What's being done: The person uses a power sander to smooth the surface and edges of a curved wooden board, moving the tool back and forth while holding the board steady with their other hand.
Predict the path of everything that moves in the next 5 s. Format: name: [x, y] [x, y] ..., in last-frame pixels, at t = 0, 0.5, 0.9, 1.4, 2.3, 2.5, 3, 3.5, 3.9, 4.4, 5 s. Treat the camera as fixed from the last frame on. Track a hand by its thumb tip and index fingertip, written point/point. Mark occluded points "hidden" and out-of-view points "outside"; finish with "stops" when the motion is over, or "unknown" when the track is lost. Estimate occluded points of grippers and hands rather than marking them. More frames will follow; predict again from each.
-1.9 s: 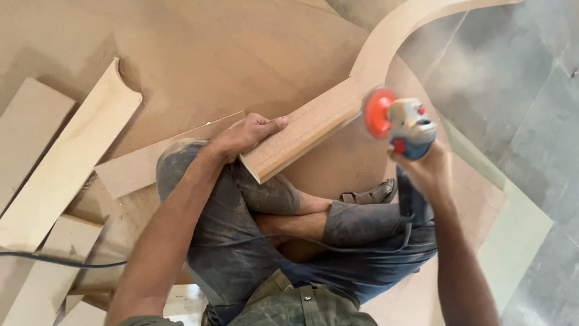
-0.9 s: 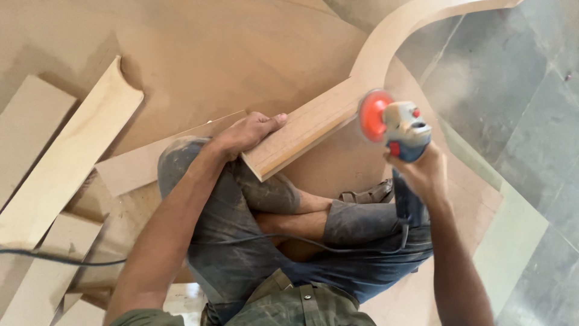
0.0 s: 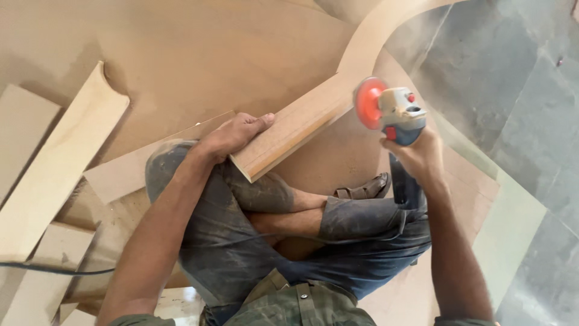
power sander with orange disc: [404, 127] [306, 203] [381, 138] [338, 173] [364, 149] [316, 192] [403, 119] [307, 195] [382, 134] [327, 179] [398, 123]
right hand: [381, 145]/[389, 132] [296, 224]/[314, 193] [361, 158]/[369, 139] [327, 194]/[341, 167] [349, 170]/[362, 148] [310, 211]/[325, 179] [382, 140]/[391, 127] [300, 214]/[318, 187] [365, 155]/[373, 137] [317, 201]/[336, 175] [381, 143]/[388, 130]

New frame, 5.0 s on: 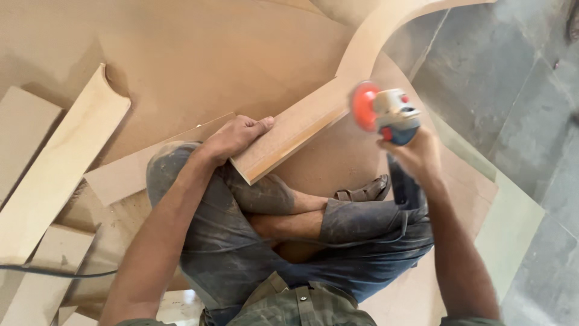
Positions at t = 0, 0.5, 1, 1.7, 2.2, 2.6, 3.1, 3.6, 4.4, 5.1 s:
power sander with orange disc: [399, 124] [415, 163] [415, 201] [334, 197] [321, 199] [404, 130] [317, 202] [413, 120] [304, 204] [322, 199]
long arched wooden board: [386, 18] [385, 19] [371, 28] [370, 31] [365, 33] [379, 29] [383, 30] [389, 19] [375, 23] [374, 21]
left hand: [271, 120]/[265, 147] [277, 123]/[260, 134] [277, 117]/[259, 138] [269, 121]/[257, 146] [269, 122]/[254, 147] [271, 123]/[261, 144] [271, 122]/[254, 145] [268, 124]/[259, 139] [264, 119]/[253, 137] [268, 120]/[254, 144]
right hand: [382, 145]/[389, 131] [394, 175]/[397, 169] [394, 214]/[397, 207] [318, 220]/[335, 192] [312, 220]/[325, 192] [385, 149]/[393, 137] [315, 223]/[326, 189] [395, 138]/[405, 127] [292, 226]/[311, 198] [310, 221]/[324, 193]

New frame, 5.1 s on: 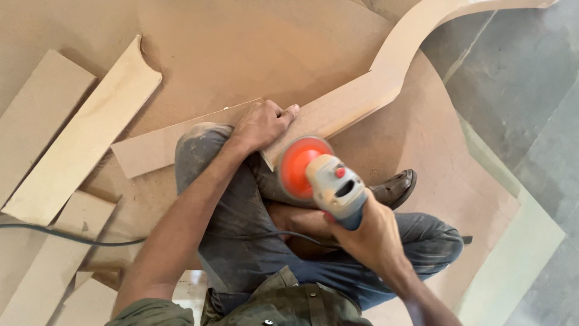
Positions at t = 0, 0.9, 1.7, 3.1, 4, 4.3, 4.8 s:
power sander with orange disc: [343, 197] [343, 199] [456, 148] [379, 169] [345, 184] [339, 185] [341, 191]
long arched wooden board: [425, 15] [420, 20] [443, 12] [313, 57] [341, 99] [332, 105] [349, 98]
left hand: [296, 108]/[278, 132] [296, 111]/[283, 130] [301, 119]/[283, 127] [136, 229]/[133, 153] [128, 203]/[145, 137] [126, 203]/[143, 140] [158, 204]/[168, 133]
right hand: [328, 218]/[346, 191] [330, 220]/[346, 193] [430, 155]/[439, 149] [362, 187]/[365, 174] [329, 206]/[338, 181] [325, 209]/[333, 184] [329, 212]/[338, 186]

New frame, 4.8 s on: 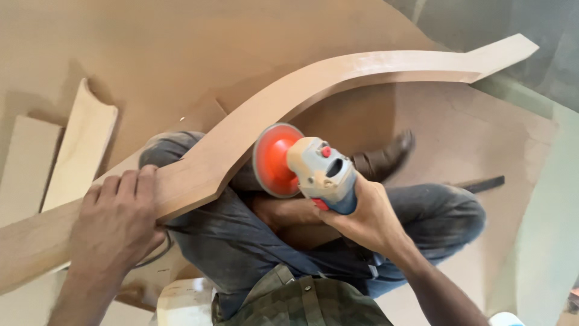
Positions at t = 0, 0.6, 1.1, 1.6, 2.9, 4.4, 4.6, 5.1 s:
power sander with orange disc: [330, 183] [283, 192] [387, 112] [342, 166] [411, 116] [390, 131] [324, 173] [292, 185]
long arched wooden board: [327, 73] [323, 82] [338, 75] [307, 85] [321, 82] [310, 86] [310, 84] [315, 85]
left hand: [161, 229]/[149, 167] [153, 230]/[145, 170] [150, 228]/[147, 174] [200, 208]/[166, 163] [165, 184]/[156, 187] [169, 182]/[159, 185] stops
right hand: [318, 209]/[328, 177] [276, 221]/[289, 182] [378, 137]/[388, 115] [329, 193]/[338, 159] [394, 137]/[405, 119] [374, 154]/[383, 134] [318, 201]/[324, 167] [284, 219]/[300, 175]

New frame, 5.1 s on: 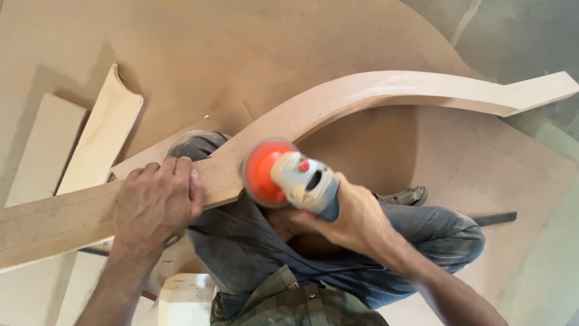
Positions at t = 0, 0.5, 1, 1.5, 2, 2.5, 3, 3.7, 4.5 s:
power sander with orange disc: [311, 188] [437, 115] [332, 180] [315, 176] [434, 109] [328, 165] [304, 165] [447, 111] [306, 189]
long arched wooden board: [344, 91] [351, 89] [339, 89] [337, 88] [353, 85] [330, 87] [339, 89] [347, 86] [339, 92]
left hand: [194, 173]/[183, 177] [194, 174]/[182, 177] [195, 169]/[185, 172] [196, 167]/[185, 170] [198, 166]/[187, 169] [192, 148]/[179, 149] [195, 152]/[184, 158] [196, 162]/[187, 164] [197, 160]/[187, 165]
right hand: [302, 221]/[320, 179] [420, 138]/[434, 129] [322, 206]/[334, 173] [300, 212]/[324, 172] [415, 132]/[430, 127] [317, 194]/[330, 160] [299, 189]/[317, 161] [422, 131]/[441, 119] [297, 217]/[315, 179]

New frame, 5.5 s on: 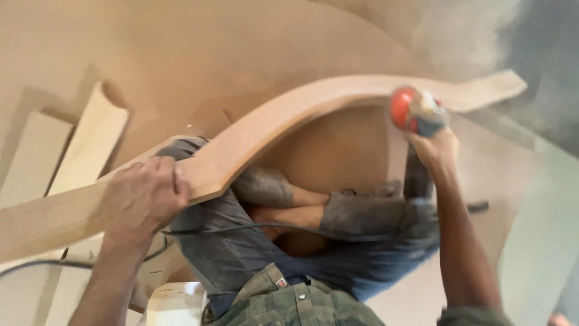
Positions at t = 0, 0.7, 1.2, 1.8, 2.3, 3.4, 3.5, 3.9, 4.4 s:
power sander with orange disc: [426, 119] [365, 148] [329, 169] [299, 170] [268, 178] [340, 156] [312, 166] [272, 180] [300, 148]
long arched wooden board: [317, 95] [299, 88] [277, 92] [281, 89] [299, 83] [299, 87] [296, 88] [297, 85] [309, 86]
left hand: [181, 169]/[170, 174] [140, 183]/[140, 166] [59, 172]/[64, 146] [112, 171]/[129, 143] [119, 180]/[133, 151] [121, 178]/[136, 150] [124, 179]/[133, 151] [123, 182]/[134, 153] [125, 187]/[134, 158]
right hand: [406, 132]/[423, 120] [348, 170]/[353, 158] [313, 194]/[320, 168] [285, 198]/[293, 168] [261, 206]/[276, 169] [324, 180]/[331, 153] [300, 194]/[307, 158] [266, 208]/[279, 168] [293, 169]/[311, 145]

